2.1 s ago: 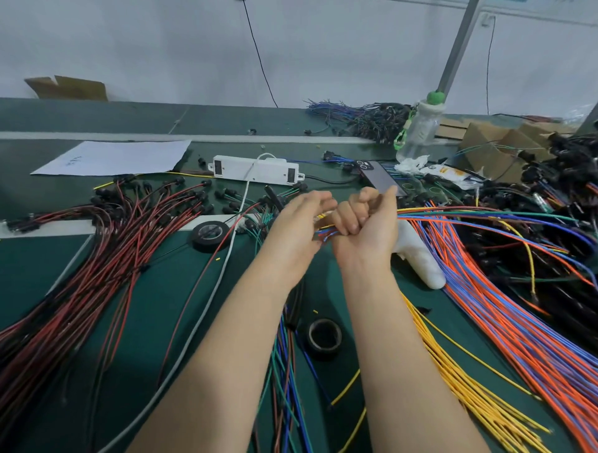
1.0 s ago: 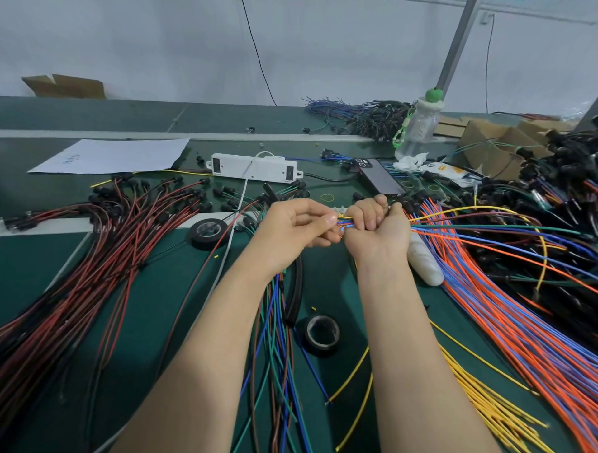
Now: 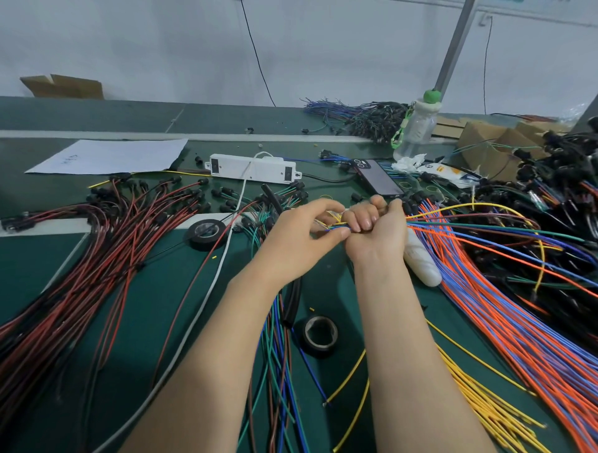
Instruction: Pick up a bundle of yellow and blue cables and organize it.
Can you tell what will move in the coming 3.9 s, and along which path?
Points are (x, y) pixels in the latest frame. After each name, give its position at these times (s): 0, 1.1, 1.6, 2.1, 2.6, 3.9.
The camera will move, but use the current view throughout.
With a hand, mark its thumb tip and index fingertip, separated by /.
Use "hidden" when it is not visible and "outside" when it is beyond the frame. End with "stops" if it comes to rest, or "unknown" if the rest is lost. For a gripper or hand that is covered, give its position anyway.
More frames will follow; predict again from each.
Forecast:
bundle of multicolored wires: (462, 228) (464, 221) (457, 211) (454, 208) (468, 214) (471, 219)
black sleeve tube: (295, 288) (315, 182) (275, 193) (232, 215) (315, 175) (251, 194)
left hand: (347, 228)/(349, 211) (293, 194)/(304, 184) (269, 175)/(269, 180) (308, 198)/(313, 204) (344, 218)/(346, 228) (296, 182)/(311, 190)
right hand: (389, 196)/(375, 202) (410, 191)/(374, 194) (356, 188)/(356, 204) (359, 190)/(351, 207) (405, 185)/(389, 194) (410, 179)/(397, 188)

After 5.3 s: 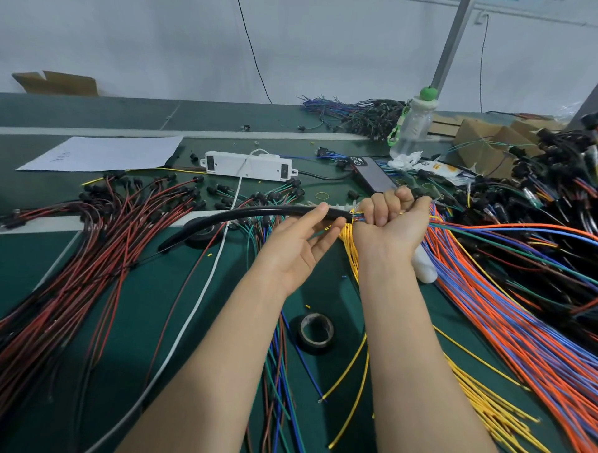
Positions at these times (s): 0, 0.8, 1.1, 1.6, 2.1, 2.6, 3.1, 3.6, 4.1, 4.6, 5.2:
bundle of multicolored wires: (472, 231) (474, 227) (474, 229) (477, 229) (479, 226) (474, 222) (450, 212) (441, 209) (423, 215) (427, 227) (365, 202)
black sleeve tube: (252, 212) (255, 209) (255, 215) (257, 211) (257, 214) (257, 213) (228, 192) (234, 200) (206, 203) (220, 207) (212, 202)
left hand: (328, 206)/(333, 208) (327, 203)/(339, 203) (332, 210)/(339, 210) (335, 202)/(341, 199) (339, 206)/(342, 207) (339, 203)/(344, 207) (338, 191)/(347, 186) (335, 190)/(345, 190) (311, 184)/(317, 184) (325, 197)/(331, 198) (319, 191)/(325, 195)
right hand: (420, 190)/(400, 195) (424, 187)/(400, 190) (427, 189)/(401, 194) (431, 183)/(403, 188) (430, 183)/(401, 188) (429, 178)/(397, 186) (420, 171)/(379, 182) (398, 164)/(366, 184) (399, 162)/(385, 181) (411, 184)/(403, 212) (438, 183)/(423, 211)

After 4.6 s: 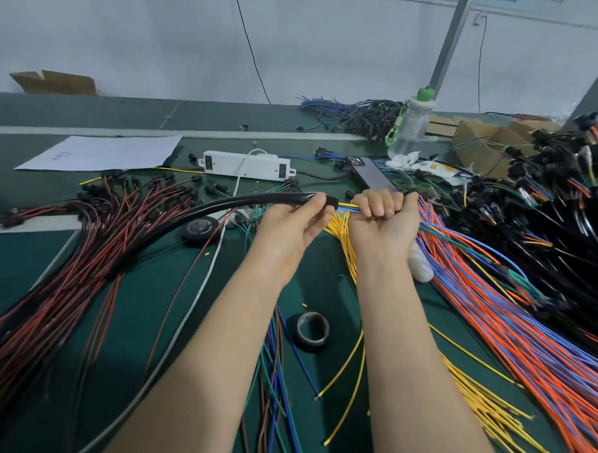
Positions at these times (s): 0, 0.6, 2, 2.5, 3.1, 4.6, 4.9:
bundle of multicolored wires: (422, 226) (361, 201) (372, 191) (375, 183) (364, 181) (367, 172) (388, 174)
black sleeve tube: (217, 205) (209, 200) (231, 193) (233, 187) (224, 195) (228, 188) (221, 199)
left hand: (322, 197)/(328, 198) (316, 191)/(322, 194) (292, 179)/(304, 176) (292, 167)/(307, 165) (282, 171)/(293, 175) (309, 163)/(318, 159) (311, 163)/(319, 158)
right hand: (408, 183)/(399, 211) (434, 183)/(418, 210) (424, 176)/(412, 188) (408, 160)/(385, 171) (383, 150)/(360, 171) (392, 135)/(365, 162) (351, 134)/(353, 160)

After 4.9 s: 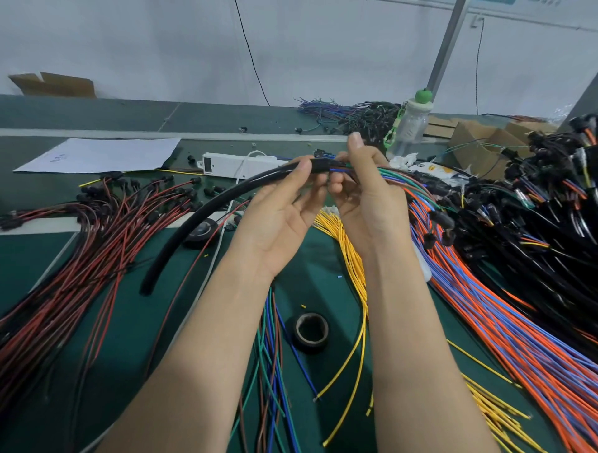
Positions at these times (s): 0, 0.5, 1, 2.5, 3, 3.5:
bundle of multicolored wires: (385, 176) (384, 180) (355, 185) (440, 211) (384, 51) outside
black sleeve tube: (220, 201) (215, 213) (187, 219) (308, 185) (351, 55) outside
left hand: (309, 165)/(317, 160) (314, 175)/(317, 167) (307, 173)/(310, 173) (306, 175)/(300, 204) (364, 58)/(344, 91) outside
right hand: (349, 137)/(351, 162) (351, 143)/(360, 174) (406, 147)/(385, 165) (399, 161)/(367, 172) (398, 107)/(363, 123) outside

